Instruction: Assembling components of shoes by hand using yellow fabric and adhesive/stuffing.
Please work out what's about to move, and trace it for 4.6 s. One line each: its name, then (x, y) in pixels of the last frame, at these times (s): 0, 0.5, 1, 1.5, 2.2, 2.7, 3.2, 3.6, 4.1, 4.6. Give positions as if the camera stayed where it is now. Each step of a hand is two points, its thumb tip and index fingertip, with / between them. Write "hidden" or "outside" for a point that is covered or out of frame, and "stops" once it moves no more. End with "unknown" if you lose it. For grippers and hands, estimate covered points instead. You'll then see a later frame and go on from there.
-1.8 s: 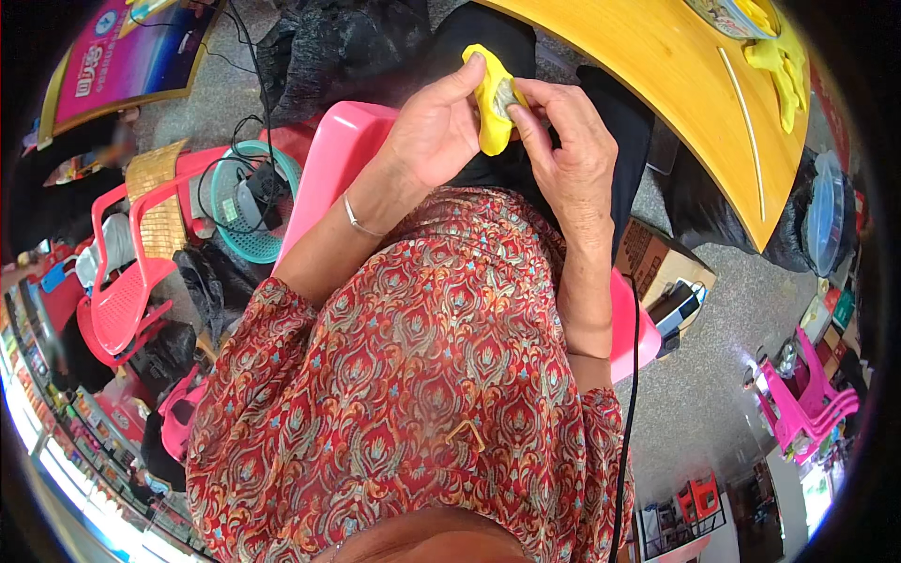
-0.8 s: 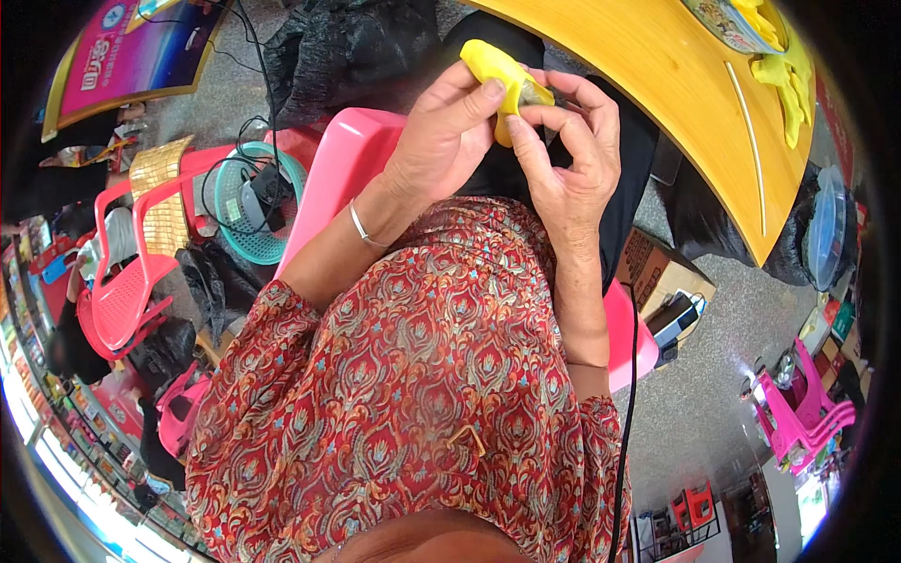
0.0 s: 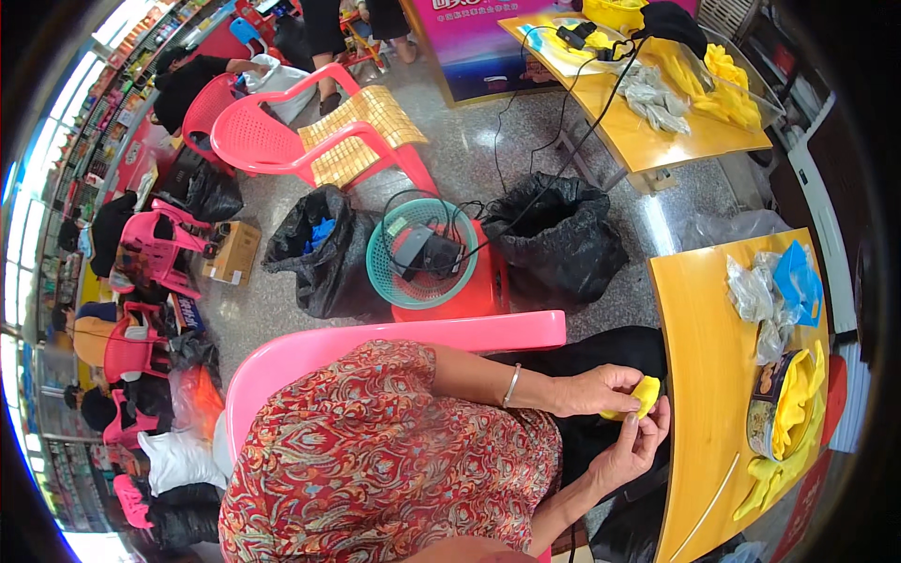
yellow fabric shoe piece with grey stuffing: (642, 397) (637, 398) (639, 409) (640, 422) (636, 422) (637, 428) (626, 446) (630, 430) (642, 414) (639, 414)
left hand: (640, 406)/(652, 404) (644, 400)/(647, 401) (655, 401)/(664, 409) (652, 429)/(664, 428) (659, 405)/(674, 422) (652, 437)/(662, 438) (637, 465)/(653, 463) (655, 415)/(666, 439) (656, 369)/(686, 397) (654, 386)/(682, 398)
right hand: (634, 417)/(638, 410) (626, 417)/(630, 420) (636, 432)/(651, 409) (625, 445)/(652, 415) (625, 441)/(650, 419) (596, 442)/(645, 421) (576, 463)/(641, 435) (602, 438)/(644, 416) (618, 435)/(652, 429) (631, 440)/(654, 436)

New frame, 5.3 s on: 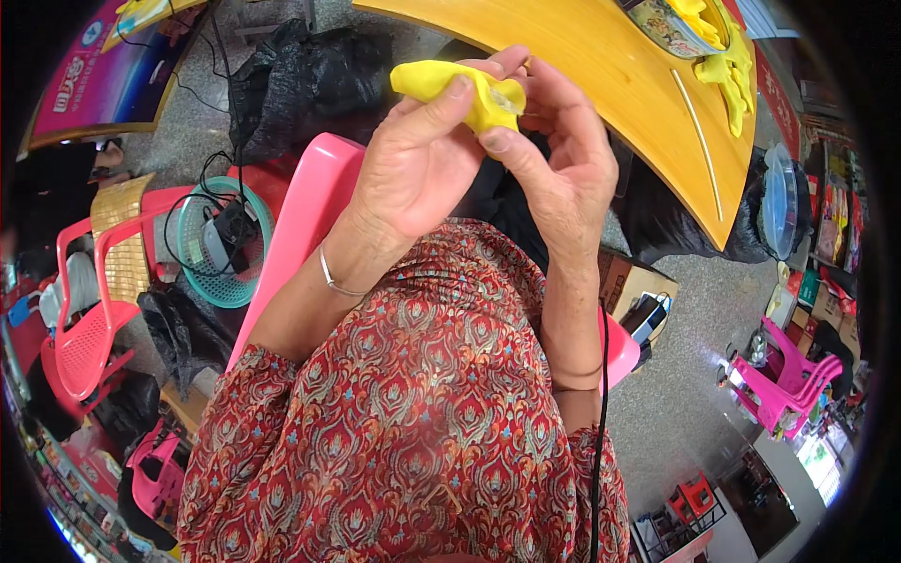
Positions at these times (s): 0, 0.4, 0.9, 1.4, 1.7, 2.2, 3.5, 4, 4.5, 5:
yellow fabric shoe piece with grey stuffing: (472, 93) (484, 99) (506, 108) (501, 100) (505, 102) (499, 104) (482, 137) (510, 145) (506, 137) (502, 131)
left hand: (459, 74)/(497, 56) (475, 81)/(488, 69) (488, 64)/(502, 70) (474, 57)/(501, 67) (486, 102)/(495, 74) (468, 93)/(483, 73) (450, 101)/(461, 103) (482, 137)/(497, 114) (483, 129)/(496, 103) (477, 96)/(491, 95)
right hand: (501, 121)/(540, 66) (505, 117)/(525, 85) (538, 112)/(530, 97) (524, 136)/(519, 118) (531, 147)/(527, 123) (526, 150)/(520, 122) (484, 160)/(495, 138) (514, 161)/(526, 133) (532, 157)/(542, 129) (547, 135)/(535, 134)

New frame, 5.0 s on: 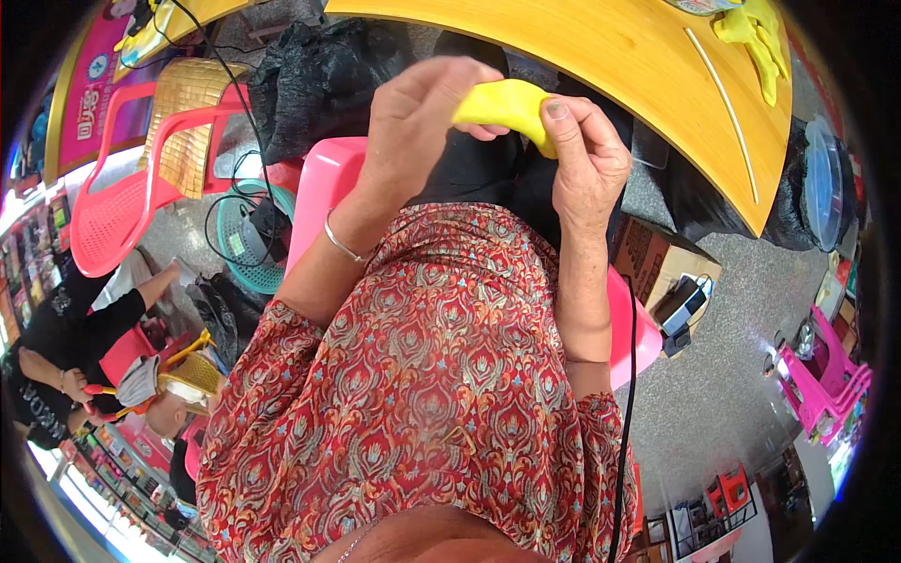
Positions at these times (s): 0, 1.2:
yellow fabric shoe piece with grey stuffing: (507, 107) (490, 96)
left hand: (478, 80)/(494, 76) (447, 81)/(471, 79)
right hand: (548, 106)/(539, 107) (524, 120)/(522, 108)

